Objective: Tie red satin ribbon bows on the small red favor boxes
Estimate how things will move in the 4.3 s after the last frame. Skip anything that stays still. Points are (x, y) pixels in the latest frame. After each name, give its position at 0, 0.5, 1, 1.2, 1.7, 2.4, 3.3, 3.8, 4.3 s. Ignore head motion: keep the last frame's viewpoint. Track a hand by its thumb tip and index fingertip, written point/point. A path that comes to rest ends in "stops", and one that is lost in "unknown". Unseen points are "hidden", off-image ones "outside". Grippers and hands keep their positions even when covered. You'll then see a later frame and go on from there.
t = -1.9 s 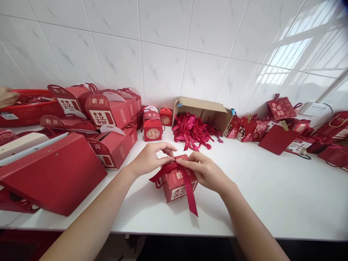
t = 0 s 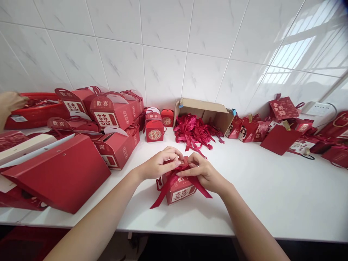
small red favor box with white label: (178, 185) (179, 186) (180, 183) (180, 184) (180, 184) (182, 185) (183, 185) (184, 185) (184, 176)
red satin ribbon bow: (178, 169) (178, 170) (183, 167) (184, 166) (183, 165) (184, 167) (186, 165) (187, 165) (181, 159)
left hand: (181, 162)/(176, 173) (183, 163)/(172, 167) (185, 162)/(176, 167) (184, 163)/(172, 165) (183, 164)/(166, 161) (183, 170)/(164, 163) (186, 168)/(176, 169) (186, 167)/(172, 165) (160, 138)/(166, 145)
right hand: (189, 170)/(177, 177) (188, 172)/(176, 176) (191, 165)/(187, 161) (193, 163)/(188, 165) (195, 164)/(192, 167) (198, 161)/(194, 166) (189, 158)/(192, 165) (194, 153)/(192, 159) (193, 177)/(198, 139)

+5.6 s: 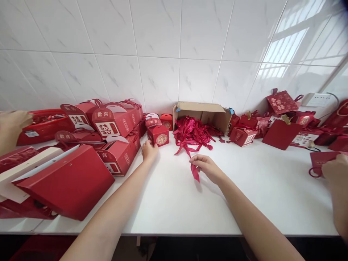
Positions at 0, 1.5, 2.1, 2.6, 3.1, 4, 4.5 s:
small red favor box with gold emblem: hidden hidden (183, 149) (183, 148) (181, 145) (186, 149) (190, 151)
red satin ribbon: (194, 168) (201, 154) (202, 154) (198, 153) (192, 155) (200, 154) (203, 152)
right hand: (194, 164)/(191, 163) (204, 151)/(206, 155) (205, 148)/(206, 155) (201, 152)/(202, 157) (196, 157)/(196, 162) (204, 150)/(203, 155) (201, 150)/(204, 144)

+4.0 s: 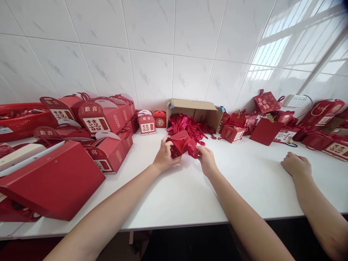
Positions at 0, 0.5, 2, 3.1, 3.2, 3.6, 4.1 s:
small red favor box with gold emblem: (179, 144) (182, 146) (171, 142) (178, 144) (178, 144) (179, 144) (181, 147)
red satin ribbon: (192, 149) (195, 148) (191, 158) (192, 151) stops
left hand: (180, 155)/(175, 144) (181, 159)/(178, 146) (171, 149)/(161, 139) (177, 156)/(172, 143) (177, 156)/(172, 143) (177, 157)/(174, 144) (178, 159)/(177, 146)
right hand: (196, 146)/(196, 150) (193, 145)/(196, 141) (192, 176)/(192, 173) (194, 148)/(198, 147) (194, 148)/(198, 147) (194, 148)/(196, 145) (192, 151)/(190, 145)

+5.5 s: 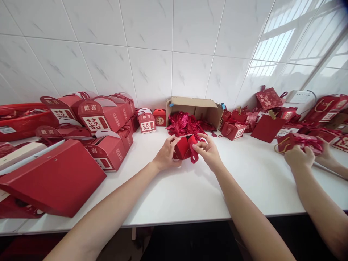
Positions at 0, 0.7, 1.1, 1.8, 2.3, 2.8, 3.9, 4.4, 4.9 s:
small red favor box with gold emblem: (184, 147) (186, 150) (186, 151) (187, 153) (181, 144) (165, 139) (173, 142) stops
red satin ribbon: (194, 151) (196, 153) (197, 154) (196, 155) (192, 144) (181, 138) (193, 128) (178, 118) (158, 113)
left hand: (180, 159)/(180, 139) (180, 160)/(184, 142) (181, 161)/(185, 143) (181, 162)/(187, 146) (179, 155)/(175, 136) (169, 145)/(157, 130) (193, 124)/(191, 117) (173, 105)/(173, 106) (149, 92)/(149, 91)
right hand: (193, 145)/(197, 135) (196, 144)/(197, 134) (196, 144)/(196, 134) (196, 145)/(193, 143) (198, 142)/(197, 144) (192, 146)/(192, 149) (198, 108)/(197, 109) (181, 103)/(178, 99) (184, 140)/(189, 138)

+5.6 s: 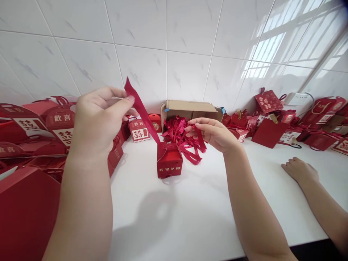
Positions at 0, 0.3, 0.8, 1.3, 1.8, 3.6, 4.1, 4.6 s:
small red favor box with gold emblem: (170, 161) (170, 161) (167, 180) (174, 193) (185, 188) (181, 198) (184, 201) (180, 195)
red satin ribbon: (148, 123) (150, 123) (150, 131) (166, 138) (168, 135) (171, 143) (186, 134) (181, 179)
left hand: (134, 100)/(132, 100) (140, 104)/(138, 103) (141, 101)/(138, 94) (161, 110)/(159, 103) (163, 110)/(161, 104) (175, 121)/(173, 108) (180, 107)/(178, 93) (116, 180)/(125, 170)
right hand: (196, 124)/(190, 124) (198, 123)/(195, 116) (204, 130)/(201, 115) (212, 116)/(209, 116) (225, 113)/(219, 125) (198, 132)/(183, 138) (202, 125)/(189, 120) (248, 176)/(246, 177)

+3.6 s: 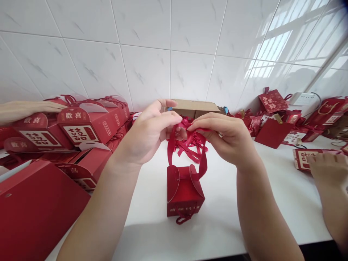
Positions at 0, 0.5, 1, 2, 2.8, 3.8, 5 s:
small red favor box with gold emblem: (184, 192) (190, 196) (183, 196) (184, 196) (184, 203) (177, 203) (187, 217)
red satin ribbon: (175, 140) (190, 131) (183, 176) (182, 179) (182, 181) (178, 183) (199, 174)
left hand: (179, 118)/(178, 106) (185, 105)/(183, 91) (122, 175)/(130, 166) (177, 181)/(166, 179) (179, 191)/(171, 180) (176, 176)/(155, 183) (191, 175)/(189, 163)
right hand: (201, 130)/(187, 134) (205, 122)/(193, 117) (251, 175)/(248, 176) (180, 194)/(179, 170) (188, 180)/(203, 187) (191, 180)/(202, 186) (210, 189)/(203, 176)

